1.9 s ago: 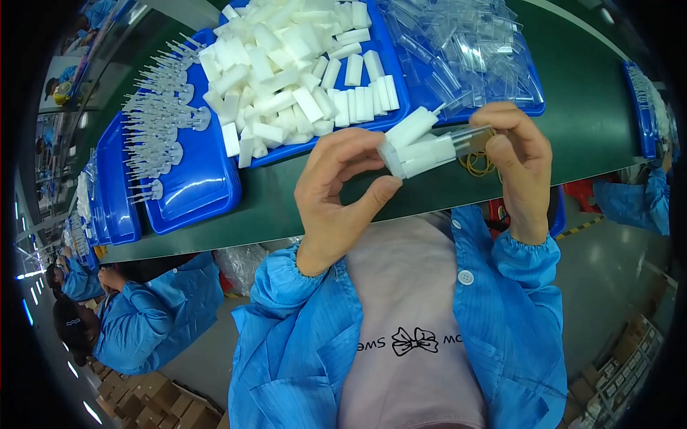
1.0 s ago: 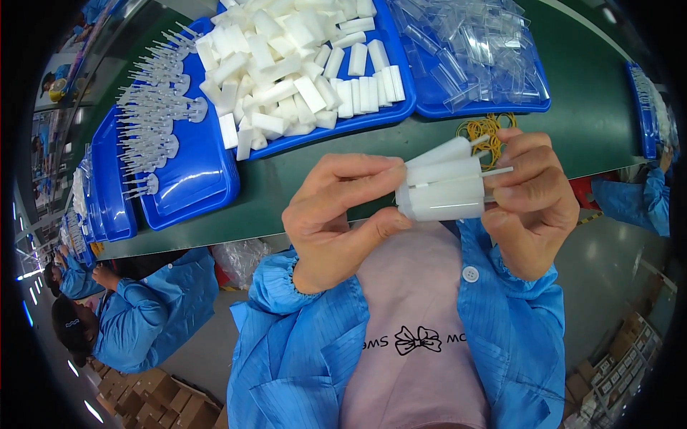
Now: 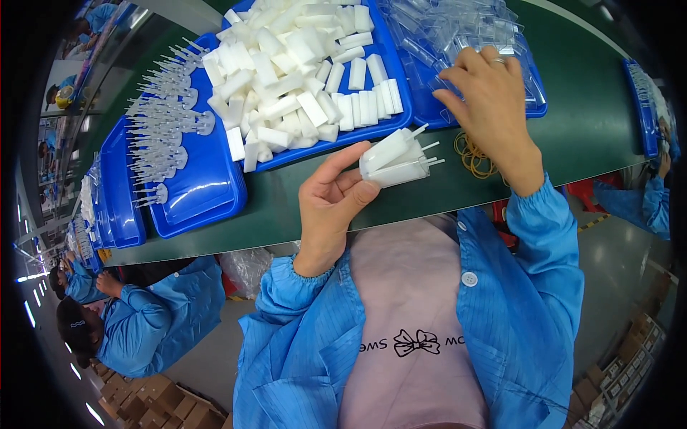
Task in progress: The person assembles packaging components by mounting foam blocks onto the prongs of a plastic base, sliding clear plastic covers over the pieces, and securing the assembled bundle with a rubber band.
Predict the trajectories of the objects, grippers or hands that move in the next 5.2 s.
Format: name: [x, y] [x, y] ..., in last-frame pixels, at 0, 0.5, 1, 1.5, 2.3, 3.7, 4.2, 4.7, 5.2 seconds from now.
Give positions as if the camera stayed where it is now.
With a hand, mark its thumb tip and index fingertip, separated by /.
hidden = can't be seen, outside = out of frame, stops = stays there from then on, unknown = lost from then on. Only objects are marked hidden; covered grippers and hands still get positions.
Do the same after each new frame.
pronged base with white foam blocks: [394, 160] [388, 162] [388, 166] [393, 178] [402, 191] [398, 163] [370, 154] [382, 160] [392, 172]
clear plastic cover: hidden [457, 64] [443, 136] [453, 176] [433, 183] [412, 177] hidden hidden hidden
clear plastic cover: hidden hidden hidden hidden hidden hidden hidden [467, 107] [447, 135]
left hand: [377, 185]/[364, 143] [377, 192]/[357, 148] [381, 200]/[354, 156] [381, 215]/[368, 176] [393, 229]/[387, 193] [379, 197]/[360, 150] [346, 180]/[330, 137] [363, 191]/[344, 144] [373, 211]/[358, 161]
right hand: [444, 94]/[450, 81] [443, 78]/[445, 56] [453, 142]/[461, 109] [462, 190]/[485, 148] [448, 185]/[459, 145] [439, 173]/[438, 150] [449, 129]/[434, 102] [469, 109]/[482, 54] [445, 145]/[463, 79]

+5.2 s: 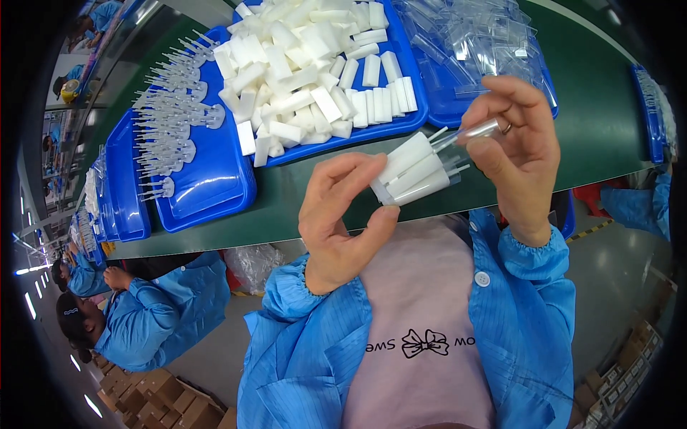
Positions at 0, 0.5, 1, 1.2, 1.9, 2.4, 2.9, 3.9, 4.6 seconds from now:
pronged base with white foam blocks: [410, 172] [422, 183] [419, 179] [417, 177] [415, 176] [405, 176] [397, 161] [435, 190] [397, 157]
clear plastic cover: [467, 136] [466, 143] [467, 154] [462, 156] [456, 158] [449, 166] [438, 154] [442, 202] hidden
left hand: [389, 210]/[377, 159] [397, 220]/[395, 181] [395, 216]/[403, 183] [394, 212]/[404, 179] [388, 210]/[395, 178] [381, 207]/[385, 177] [380, 194]/[356, 148] [411, 235]/[394, 191] [389, 197]/[362, 129]
right hand: [465, 146]/[484, 81] [465, 150]/[491, 87] [467, 158]/[486, 95] [463, 161]/[488, 100] [477, 144]/[467, 132] [473, 153]/[467, 141] [462, 154]/[462, 138] [464, 212]/[482, 198] [448, 71]/[452, 57]

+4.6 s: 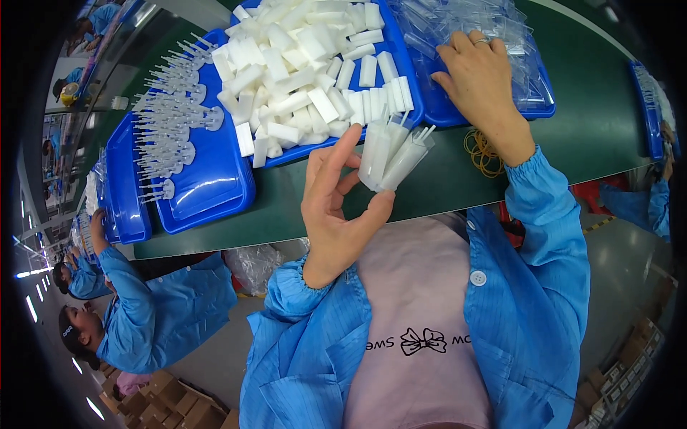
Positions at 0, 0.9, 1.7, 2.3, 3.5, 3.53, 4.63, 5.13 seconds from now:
pronged base with white foam blocks: [392, 156] [389, 162] [393, 165] [403, 164] [397, 146] [400, 146] [423, 174] [391, 157]
clear plastic cover: hidden [441, 112] [446, 94] [433, 135] [452, 119] [455, 120] [428, 185] hidden
left hand: [386, 196]/[356, 129] [380, 200]/[368, 141] [381, 205]/[376, 151] [389, 204]/[388, 149] [387, 190]/[355, 141] [388, 190]/[356, 141] [411, 219]/[387, 162] [389, 194]/[373, 128]
right hand: [443, 68]/[446, 55] [462, 122]/[444, 96] [482, 105]/[465, 87] [447, 105]/[446, 110] [469, 124]/[452, 104] [469, 128]/[454, 102] [452, 213]/[463, 187] [450, 53]/[444, 46]

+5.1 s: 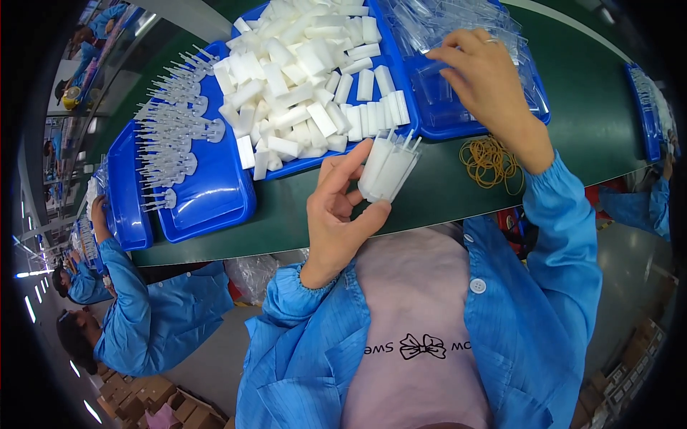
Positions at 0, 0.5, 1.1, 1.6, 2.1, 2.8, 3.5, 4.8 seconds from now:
pronged base with white foam blocks: [388, 169] [387, 169] [398, 178] [399, 179] [410, 197] [409, 183] [437, 201] [422, 184]
clear plastic cover: hidden [424, 123] [431, 141] [439, 151] [444, 168] [450, 153] [431, 152] [422, 175]
left hand: [385, 206]/[370, 142] [373, 205]/[369, 149] [381, 213]/[382, 162] [382, 216]/[383, 167] [388, 233]/[399, 187] [378, 197]/[380, 153] [421, 189]/[458, 170] [409, 166]/[451, 170]
right hand: [446, 67]/[440, 60] [457, 125]/[439, 105] [458, 152]/[433, 132] [462, 171]/[438, 145] [465, 176]/[444, 162] [472, 156]/[471, 130] [434, 242]/[435, 119] [426, 215]/[413, 151]

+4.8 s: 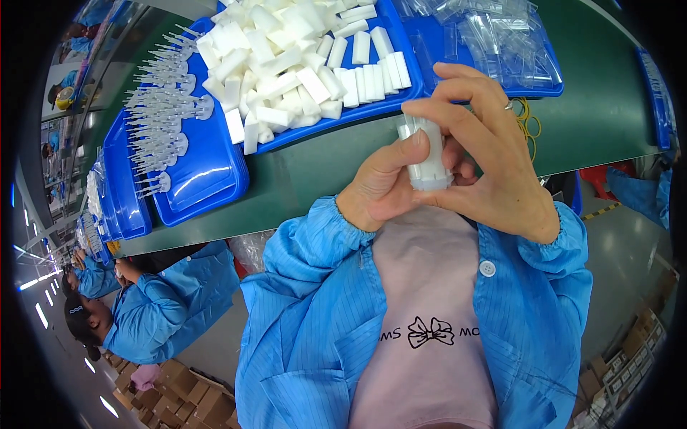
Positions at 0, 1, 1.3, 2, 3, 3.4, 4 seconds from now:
pronged base with white foam blocks: [426, 152] [337, 149] [358, 157] [409, 166] [414, 167] [414, 179] [409, 179]
yellow rubber band: hidden hidden [490, 119] [488, 116] [487, 118] [483, 136] [462, 137]
left hand: [411, 131]/[459, 137] [352, 133]/[363, 100] [394, 159]/[388, 112] [443, 193]/[440, 148] [450, 191]/[443, 138] [444, 226]/[443, 184] [446, 210]/[458, 156]
right hand: [431, 187]/[415, 114] [490, 113]/[493, 110] [498, 112]/[504, 114] [494, 108]/[502, 108] [495, 112]/[502, 112] [519, 95]/[514, 105] [490, 117]/[482, 149]

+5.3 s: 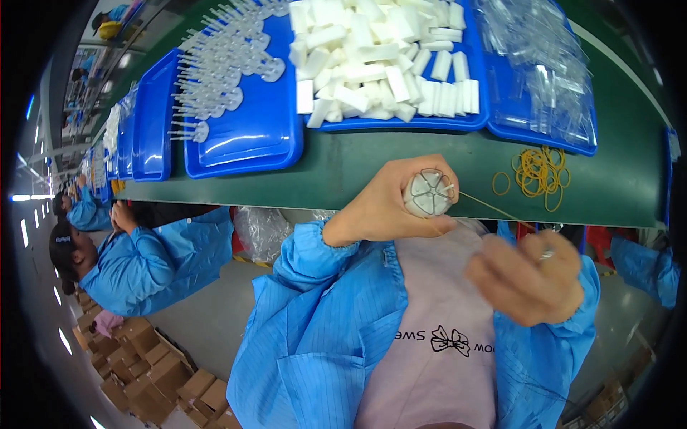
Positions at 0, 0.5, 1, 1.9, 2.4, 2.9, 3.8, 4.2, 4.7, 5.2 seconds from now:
pronged base with white foam blocks: [428, 193] [424, 186] [378, 169] [533, 35] hidden [463, 70] hidden outside hidden hidden
yellow rubber band: [488, 208] [466, 190] [443, 219] hidden hidden hidden hidden hidden hidden hidden
clear pronged plastic base: [267, 66] [267, 66] [267, 66] [267, 66] [267, 66] [267, 66] [267, 66] [264, 59] [258, 56] [307, 127]
left hand: [450, 232]/[450, 198] [446, 224]/[444, 184] [332, 182]/[393, 135] [337, 127]/[343, 67] [279, 122]/[269, 98] [403, 70]/[430, 48] [298, 59]/[297, 40] [272, 71]/[270, 59] [264, 78]/[253, 68] [307, 155]/[292, 136]
right hand: [487, 273]/[477, 273] [498, 219]/[504, 211] [500, 328]/[502, 308] [533, 54]/[528, 22] outside [459, 100]/[446, 46] outside outside outside outside

